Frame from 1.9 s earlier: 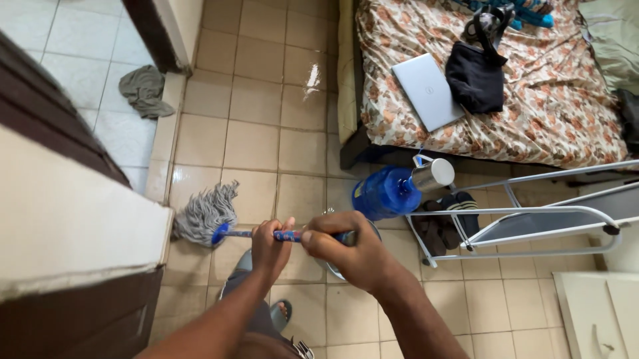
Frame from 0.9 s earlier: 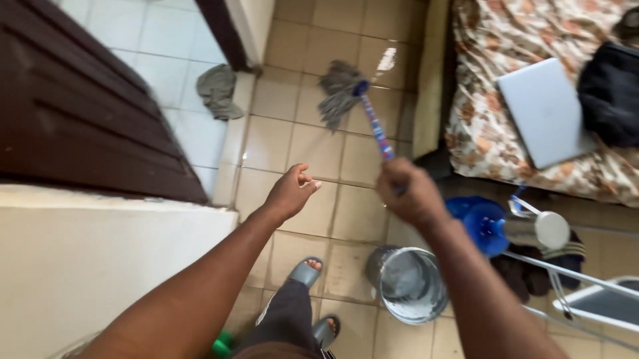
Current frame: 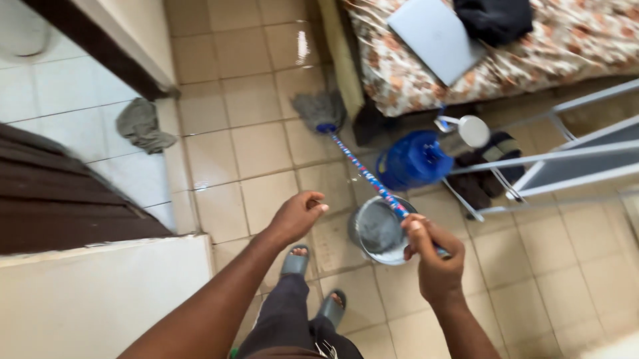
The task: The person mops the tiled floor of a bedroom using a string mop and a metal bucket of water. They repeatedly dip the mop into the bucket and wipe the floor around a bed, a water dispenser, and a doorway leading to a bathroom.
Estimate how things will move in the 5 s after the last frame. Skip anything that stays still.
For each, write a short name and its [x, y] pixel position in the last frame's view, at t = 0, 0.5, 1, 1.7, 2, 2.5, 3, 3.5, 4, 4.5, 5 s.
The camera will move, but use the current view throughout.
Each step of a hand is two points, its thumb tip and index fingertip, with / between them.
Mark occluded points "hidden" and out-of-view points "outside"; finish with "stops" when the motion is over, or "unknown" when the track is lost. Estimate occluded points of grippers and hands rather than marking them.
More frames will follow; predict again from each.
string mop with blue patterned handle: [357, 165] [412, 284] [378, 253] [278, 235] [218, 239] [212, 260] [261, 350] outside outside [254, 233] [259, 281]
left hand: [325, 208]/[323, 198] [409, 294]/[409, 255] [405, 267]/[394, 263] [340, 250]/[335, 253] [277, 260]/[272, 248] [249, 238]/[241, 249] [289, 312]/[276, 315] outside [293, 295]/[298, 302] [310, 216]/[307, 208] [320, 252]/[311, 253]
right hand: [414, 224]/[403, 237] [458, 337]/[439, 358] [432, 334]/[428, 357] [412, 247]/[402, 275] [305, 263]/[307, 290] [201, 282]/[224, 315] outside outside outside [330, 227]/[333, 262] [365, 285]/[372, 317]

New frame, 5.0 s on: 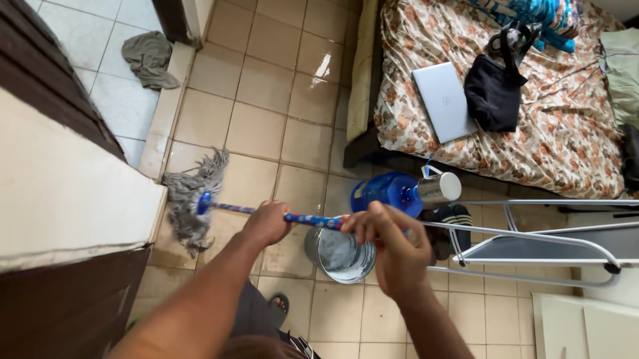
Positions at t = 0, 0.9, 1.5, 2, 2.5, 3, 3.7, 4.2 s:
string mop with blue patterned handle: [248, 210] [202, 216] [231, 90] [330, 147] [370, 288] outside outside outside
left hand: [298, 222]/[288, 222] [247, 208]/[243, 222] [273, 124]/[261, 128] [344, 182]/[348, 179] [386, 302]/[370, 303] outside outside [307, 358]/outside
right hand: [375, 210]/[368, 241] [261, 154]/[280, 195] [275, 79]/[277, 99] [369, 166]/[360, 182] outside outside outside outside

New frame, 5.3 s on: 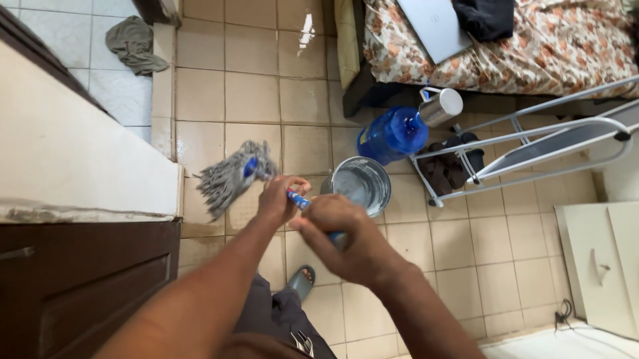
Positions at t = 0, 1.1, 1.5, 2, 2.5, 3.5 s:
string mop with blue patterned handle: [272, 181] [314, 138] [327, 184] [320, 172] [293, 99] hidden
left hand: [308, 188]/[304, 186] [268, 157]/[263, 140] [259, 128]/[262, 119] [259, 129]/[263, 123] [237, 136]/[241, 121] [227, 63]/[234, 61]
right hand: [295, 223]/[313, 244] [344, 196]/[342, 197] [406, 298]/[390, 301] [377, 265]/[371, 258] [327, 146]/[326, 146] unknown

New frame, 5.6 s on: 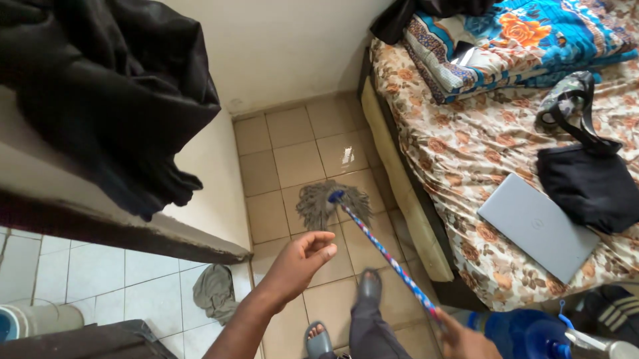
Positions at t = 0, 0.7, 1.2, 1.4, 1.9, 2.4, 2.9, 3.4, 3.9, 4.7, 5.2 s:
string mop with blue patterned handle: [373, 240] [360, 103] [380, 94] [392, 107] [407, 112] [388, 98] [356, 70] [347, 23] [354, 22] [355, 11] [343, 12]
left hand: [334, 249]/[336, 240] [388, 140]/[384, 142] [410, 122]/[405, 123] [422, 131]/[418, 131] [437, 151]/[449, 139] [402, 134]/[403, 136] [366, 112]/[370, 113] [368, 66]/[364, 55] [382, 62]/[378, 61] [372, 60]/[363, 66] [360, 64]/[356, 66]
right hand: [443, 334]/[438, 308] [403, 135]/[391, 132] [447, 130]/[428, 124] [474, 147]/[455, 143] [475, 130]/[461, 136] [439, 105]/[431, 118] [384, 77]/[376, 82] [361, 6]/[358, 10] outside outside outside

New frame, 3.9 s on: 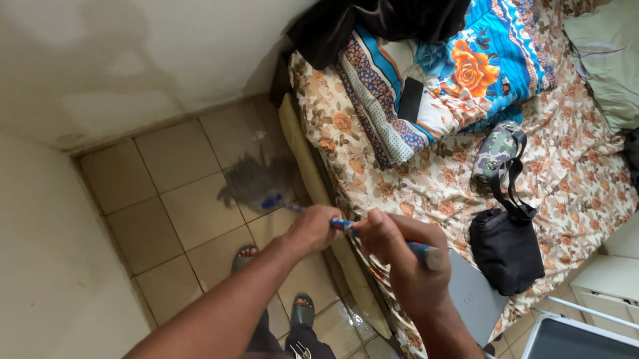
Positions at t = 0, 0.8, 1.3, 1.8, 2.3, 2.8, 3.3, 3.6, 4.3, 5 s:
string mop with blue patterned handle: [302, 209] [303, 194] [268, 145] [232, 157] [127, 184] [116, 213] [177, 277] [195, 311] [126, 266] [103, 169]
left hand: [342, 231]/[338, 236] [322, 206]/[308, 211] [298, 182]/[290, 178] [286, 185]/[278, 187] [198, 197]/[196, 193] [191, 207]/[188, 202] [227, 235]/[222, 236] [239, 246]/[235, 254] [173, 249]/[179, 252] [166, 169]/[160, 170]
right hand: [372, 216]/[354, 235] [317, 211]/[340, 249] [265, 223]/[289, 242] [314, 190]/[316, 229] [184, 221]/[196, 241] [170, 230]/[183, 248] [233, 265]/[254, 279] [245, 286]/[269, 296] outside/[61, 245] outside/[72, 117]

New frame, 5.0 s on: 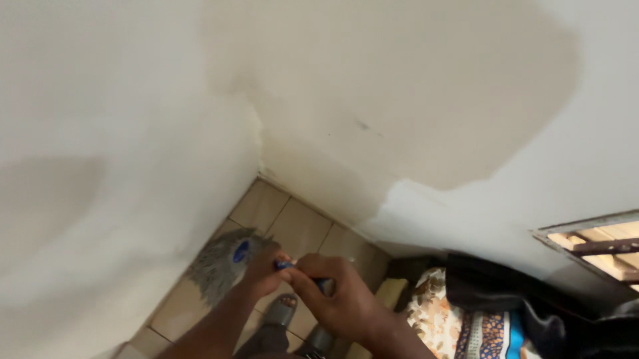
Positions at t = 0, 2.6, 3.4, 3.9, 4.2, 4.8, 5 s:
string mop with blue patterned handle: [277, 264] [208, 310] [270, 336] [277, 259] [275, 237] [282, 237] [279, 249]
left hand: [293, 269]/[289, 265] outside [287, 340]/[287, 341] [292, 261]/[286, 266] [287, 239]/[279, 248] [297, 244]/[280, 247] [299, 247]/[280, 263]
right hand: [285, 272]/[312, 296] outside outside [288, 269]/[302, 298] [277, 259]/[284, 280] [282, 266]/[280, 281] [291, 269]/[288, 288]

